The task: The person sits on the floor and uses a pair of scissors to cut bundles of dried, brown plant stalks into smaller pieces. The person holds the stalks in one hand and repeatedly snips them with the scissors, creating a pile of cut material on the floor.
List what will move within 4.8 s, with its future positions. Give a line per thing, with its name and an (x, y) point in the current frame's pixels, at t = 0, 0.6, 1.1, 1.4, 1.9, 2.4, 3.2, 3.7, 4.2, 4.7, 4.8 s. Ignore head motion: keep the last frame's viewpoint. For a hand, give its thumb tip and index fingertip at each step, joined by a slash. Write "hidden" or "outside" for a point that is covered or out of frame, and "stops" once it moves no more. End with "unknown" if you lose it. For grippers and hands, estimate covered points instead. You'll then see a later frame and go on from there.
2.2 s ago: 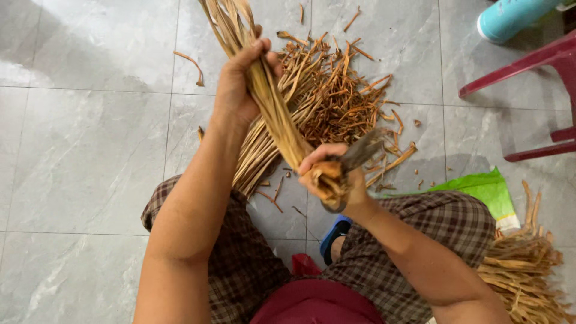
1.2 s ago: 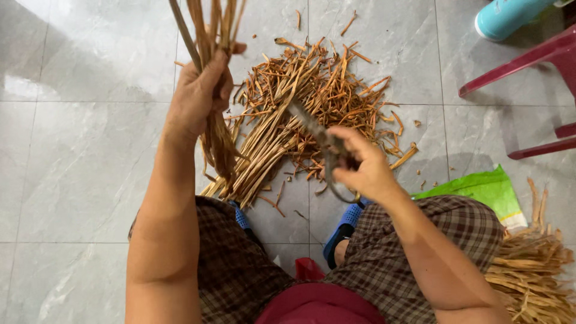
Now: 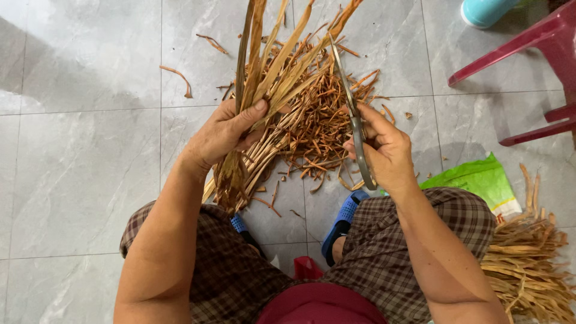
large dark metal scissors: (354, 117) (370, 116) (354, 117) (354, 125) (355, 118) (334, 136) (365, 119) (374, 116) (380, 112) (388, 113) (372, 116)
bundle of dried brown stalks: (249, 108) (252, 111) (252, 114) (252, 114) (239, 112) (252, 122) (266, 133) (261, 126) (267, 129) (262, 126) (262, 128)
left hand: (264, 104)/(286, 113) (264, 113)/(285, 123) (255, 111)/(278, 134) (255, 110)/(281, 135) (236, 99)/(268, 127) (261, 117)/(284, 140) (278, 147)/(258, 164) (273, 135)/(261, 150) (279, 139)/(260, 146) (273, 136)/(275, 134) (274, 140)/(272, 141)
right hand: (346, 144)/(353, 103) (352, 139)/(360, 104) (336, 158)/(345, 107) (334, 158)/(342, 117) (343, 145)/(338, 112) (320, 160)/(321, 136) (350, 141)/(350, 118) (353, 136)/(358, 111) (355, 128)/(362, 111) (361, 120)/(367, 101) (351, 129)/(357, 106)

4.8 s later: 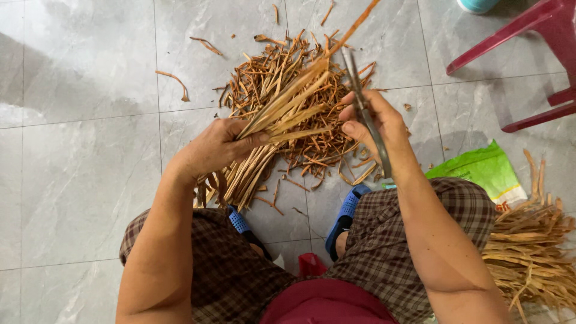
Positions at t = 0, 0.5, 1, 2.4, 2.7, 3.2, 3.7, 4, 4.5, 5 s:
large dark metal scissors: (364, 110) (378, 95) (308, 149) (384, 96) (391, 92) (337, 122) (345, 115) (343, 120) (357, 107) (343, 121)
bundle of dried brown stalks: (254, 128) (248, 127) (217, 113) (225, 117) (226, 116) (252, 109) (258, 109) (261, 112) (264, 115) (257, 114)
left hand: (266, 139)/(265, 141) (259, 136)/(264, 143) (224, 118)/(228, 135) (233, 123)/(252, 133) (238, 119)/(241, 138) (261, 115)/(256, 105) (258, 121)/(257, 94) (261, 125)/(262, 94) (264, 124)/(264, 102) (269, 116)/(269, 124)
right hand: (343, 124)/(348, 101) (363, 105)/(359, 98) (317, 154)/(296, 154) (356, 107)/(370, 84) (372, 99)/(372, 87) (324, 149)/(322, 123) (325, 134)/(330, 111) (322, 136)/(332, 108) (333, 121)/(339, 103) (319, 134)/(330, 104)

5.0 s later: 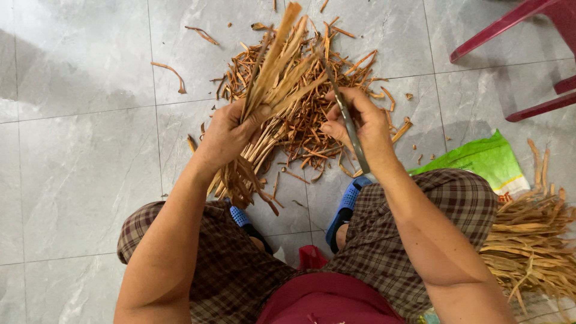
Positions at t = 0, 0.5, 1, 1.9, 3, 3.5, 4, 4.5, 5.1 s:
large dark metal scissors: (345, 112) (294, 147) (320, 141) (342, 102) outside (475, 239) (454, 230) (459, 266) (531, 207)
bundle of dried brown stalks: (256, 106) (261, 89) (305, 102) (274, 102) (550, 220) (506, 226) hidden hidden hidden
left hand: (269, 108)/(270, 116) (261, 78)/(283, 92) (289, 96)/(262, 49) (292, 90)/(293, 99) (301, 85)/(303, 79) (293, 93)/(296, 90) (257, 80)/(260, 76) (241, 138)/(238, 138) (252, 148)/(249, 146)
right hand: (320, 126)/(331, 94) (267, 168)/(276, 123) (282, 129)/(290, 112) (323, 95)/(323, 94) outside (479, 223)/(491, 228) (463, 213)/(457, 212) (465, 233)/(461, 243) (528, 199)/(520, 199)

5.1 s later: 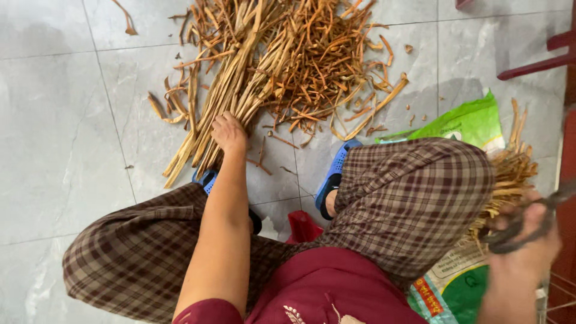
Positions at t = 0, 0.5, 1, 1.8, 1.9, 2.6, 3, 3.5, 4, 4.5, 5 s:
large dark metal scissors: (538, 214) (503, 112) (370, 81) (419, 74) (392, 80) (310, 141) (460, 94) (484, 90) (483, 99) (382, 119) (434, 94)
bundle of dried brown stalks: (236, 99) (230, 102) (223, 100) (206, 36) (250, 44) (301, 110) (365, 108) (310, 105) (281, 124) (247, 100) (253, 108)
left hand: (231, 119)/(227, 117) (237, 113)/(226, 105) (242, 109)/(236, 103) outside/(218, 10) (237, 20)/(256, 28) (310, 60)/(340, 82) (354, 145)/(331, 50) (334, 144)/(339, 97) (297, 140)/(306, 140) (275, 109)/(275, 111) (275, 124)/(279, 131)
right hand: (538, 207)/(527, 203) (525, 116)/(496, 102) (369, 78)/(346, 59) (379, 88)/(393, 55) (347, 112)/(375, 63) (307, 138)/(319, 112) (404, 95)/(412, 69) (440, 99)/(454, 53) (428, 110)/(444, 62) (348, 145)/(361, 95) (382, 119)/(408, 74)

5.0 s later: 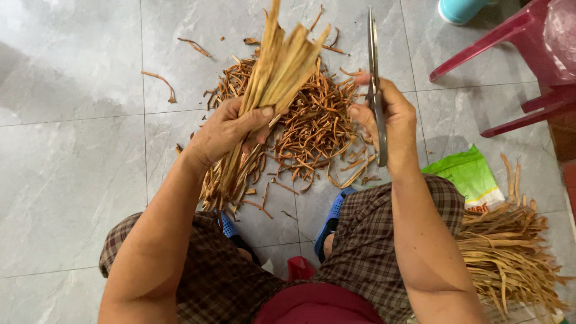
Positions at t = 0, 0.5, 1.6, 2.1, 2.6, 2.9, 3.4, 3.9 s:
large dark metal scissors: (376, 93) (347, 113) (337, 129) (332, 126) (333, 117) stops
bundle of dried brown stalks: (256, 108) (262, 126) (261, 117) (262, 124) (259, 117) stops
left hand: (271, 113)/(274, 121) (283, 133)/(279, 115) (274, 113)/(272, 86) (280, 122)/(279, 103) (265, 104)/(276, 87) (255, 95)/(271, 102) (264, 100)/(265, 92) (264, 100)/(266, 111)
right hand: (346, 113)/(358, 82) (333, 135)/(339, 92) (325, 150)/(323, 110) (316, 145)/(321, 111) (317, 142)/(320, 109) (315, 141)/(321, 107) (313, 139)/(316, 108) (314, 137)/(321, 107)

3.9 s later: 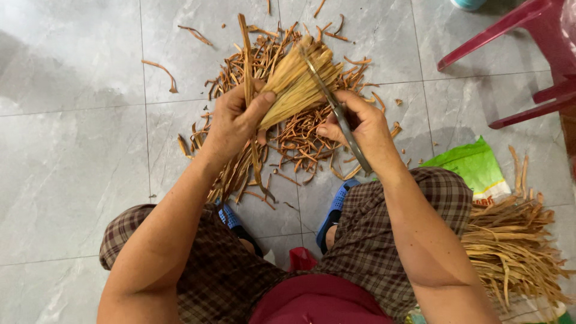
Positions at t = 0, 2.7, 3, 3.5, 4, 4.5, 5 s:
large dark metal scissors: (336, 108) (356, 123) (389, 116) (330, 164) (271, 208) (324, 142) (321, 138)
bundle of dried brown stalks: (261, 108) (292, 124) (358, 89) (255, 113) (229, 120) (244, 116) (263, 125)
left hand: (268, 92)/(270, 104) (295, 125)/(281, 114) (299, 110)/(336, 121) (232, 49)/(239, 36) (219, 55)/(229, 41) (263, 89)/(273, 74) (292, 118)/(292, 111)
right hand: (319, 131)/(326, 100) (342, 92)/(348, 99) (374, 85)/(389, 67) (292, 193)/(294, 165) (279, 220)/(263, 199) (314, 166)/(321, 125) (315, 161)/(323, 121)

